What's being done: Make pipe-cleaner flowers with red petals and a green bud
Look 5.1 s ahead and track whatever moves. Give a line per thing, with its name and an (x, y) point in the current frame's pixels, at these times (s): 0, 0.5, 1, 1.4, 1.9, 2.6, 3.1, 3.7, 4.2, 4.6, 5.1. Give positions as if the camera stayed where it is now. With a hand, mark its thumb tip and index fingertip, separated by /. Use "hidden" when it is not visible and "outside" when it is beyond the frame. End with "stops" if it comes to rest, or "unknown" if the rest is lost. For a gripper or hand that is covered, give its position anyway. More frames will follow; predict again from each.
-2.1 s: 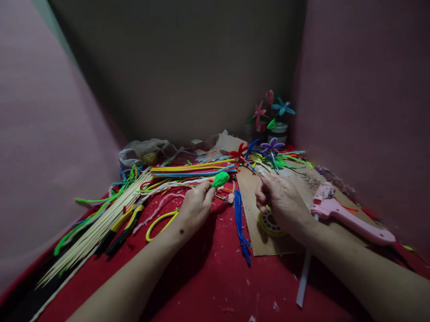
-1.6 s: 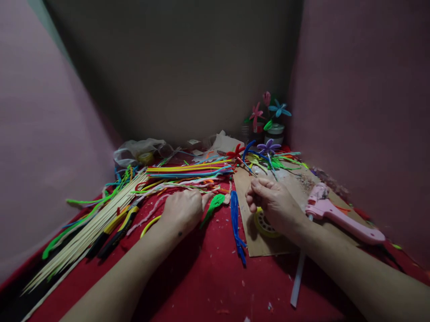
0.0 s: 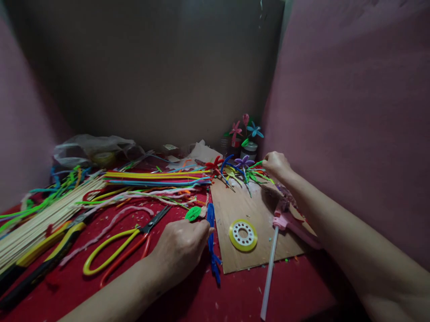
green pipe-cleaner petal with stem: (257, 165) (208, 215) (212, 215) (204, 210) (184, 191) (198, 204) (201, 209) stops
green pipe-cleaner petal with stem: hidden hidden hidden hidden (259, 162) (207, 205) (209, 207) (209, 209) stops
left hand: (210, 231)/(201, 242) (218, 222)/(220, 225) (215, 220)/(209, 231) (210, 215)/(208, 220) (191, 197)/(189, 199) (202, 208)/(200, 217) (206, 214)/(206, 219) (207, 214)/(206, 219) (206, 215)/(206, 218) stops
right hand: (264, 163)/(264, 163) (211, 214)/(218, 226) (250, 174)/(252, 171) (256, 178)/(259, 174) (260, 163)/(263, 164) (205, 215)/(204, 209) (204, 215)/(202, 210) (202, 215)/(201, 211) (204, 217)/(199, 213) (204, 217)/(198, 211) (202, 219)/(195, 214)

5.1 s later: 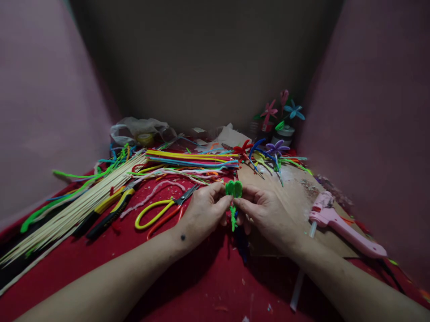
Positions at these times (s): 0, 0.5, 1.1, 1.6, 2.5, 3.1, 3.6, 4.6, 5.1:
green pipe-cleaner petal with stem: (238, 191) (238, 191) (238, 192) (239, 192) (241, 192) (242, 192) (243, 193) (245, 193) (247, 189)
left hand: (235, 198)/(237, 199) (233, 199)/(237, 201) (235, 199)/(235, 201) (235, 199)/(234, 203) (239, 198)/(232, 203) (239, 198)/(234, 203) (241, 199)/(235, 206) (239, 199)/(236, 208) (236, 195)/(232, 205)
right hand: (231, 198)/(223, 192) (234, 200)/(224, 192) (232, 200)/(225, 192) (232, 199)/(225, 192) (237, 203)/(227, 195) (243, 203)/(230, 182) (238, 202)/(230, 188) (236, 204)/(232, 193) (240, 197)/(239, 181)

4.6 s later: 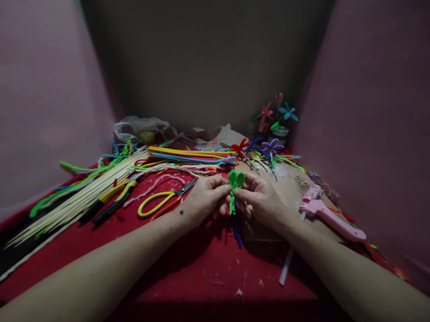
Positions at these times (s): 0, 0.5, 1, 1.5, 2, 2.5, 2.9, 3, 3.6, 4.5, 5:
green pipe-cleaner petal with stem: (232, 182) (230, 178) (231, 183) (235, 184) (253, 216) (244, 197) (233, 183) (231, 179) (230, 177) (237, 185) (236, 181)
green pipe-cleaner petal with stem: (240, 182) (242, 179) (244, 179) (247, 182) (259, 172) (255, 172) (261, 174) (260, 176) (256, 171) (251, 180) (251, 180)
pink hot glue gun: (318, 207) (318, 207) (318, 207) (318, 207) (318, 207) (318, 207) (318, 207) (318, 207) (318, 207) (320, 206) (332, 191)
left hand: (235, 188)/(232, 195) (232, 184)/(228, 193) (232, 189)/(229, 194) (237, 192)/(235, 199) (259, 224)/(252, 225) (247, 202)/(242, 211) (236, 185)/(235, 195) (234, 183)/(233, 194) (232, 181)/(229, 191) (238, 188)/(235, 198) (236, 186)/(236, 194)
right hand: (231, 191)/(228, 183) (236, 185)/(235, 172) (238, 184)/(237, 184) (234, 184)/(237, 192) (248, 167)/(244, 172) (247, 170)/(239, 177) (248, 171)/(242, 173) (247, 174)/(242, 172) (253, 168)/(254, 170) (328, 214)/(333, 190) (326, 205)/(323, 191)

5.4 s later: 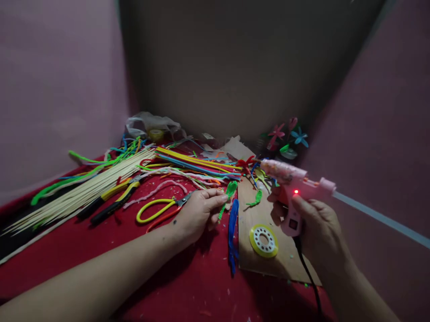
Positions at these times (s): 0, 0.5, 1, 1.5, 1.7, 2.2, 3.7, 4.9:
pink hot glue gun: (298, 186) (273, 211) (275, 211) (275, 213) (274, 213) (273, 213) hidden (272, 219)
right hand: (289, 197)/(276, 197) (266, 223)/(257, 216) (265, 223)/(258, 214) (267, 224)/(260, 219) (267, 224)/(260, 214) (264, 223)/(256, 221) unknown

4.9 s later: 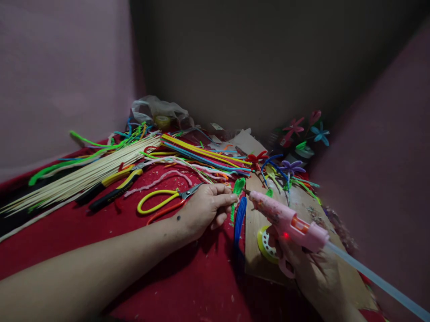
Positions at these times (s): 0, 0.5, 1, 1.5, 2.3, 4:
right hand: (278, 240)/(272, 229) (282, 236)/(276, 243) (278, 242)/(269, 224) (277, 239)/(267, 209) unknown

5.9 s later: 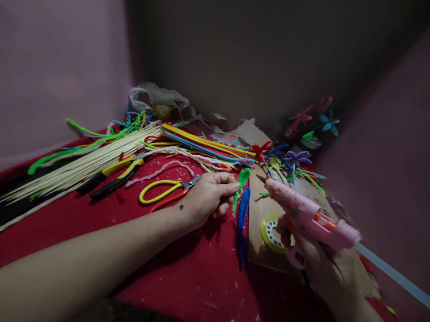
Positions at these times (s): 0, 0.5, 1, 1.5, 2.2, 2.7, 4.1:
green pipe-cleaner petal with stem: (243, 179) (244, 180) (245, 183) (243, 178) (249, 182) (247, 180) (250, 187)
green pipe-cleaner petal with stem: (265, 194) (265, 194) (265, 194) (268, 182) (260, 192) (271, 191) (266, 190)
pink hot glue gun: hidden (334, 235) (344, 242) stops
left hand: (241, 185)/(235, 193) (243, 186)/(235, 196) (244, 189)/(237, 197) (243, 185)/(237, 194) (250, 188)/(248, 195) (247, 188)/(242, 194) (246, 193)/(247, 202)

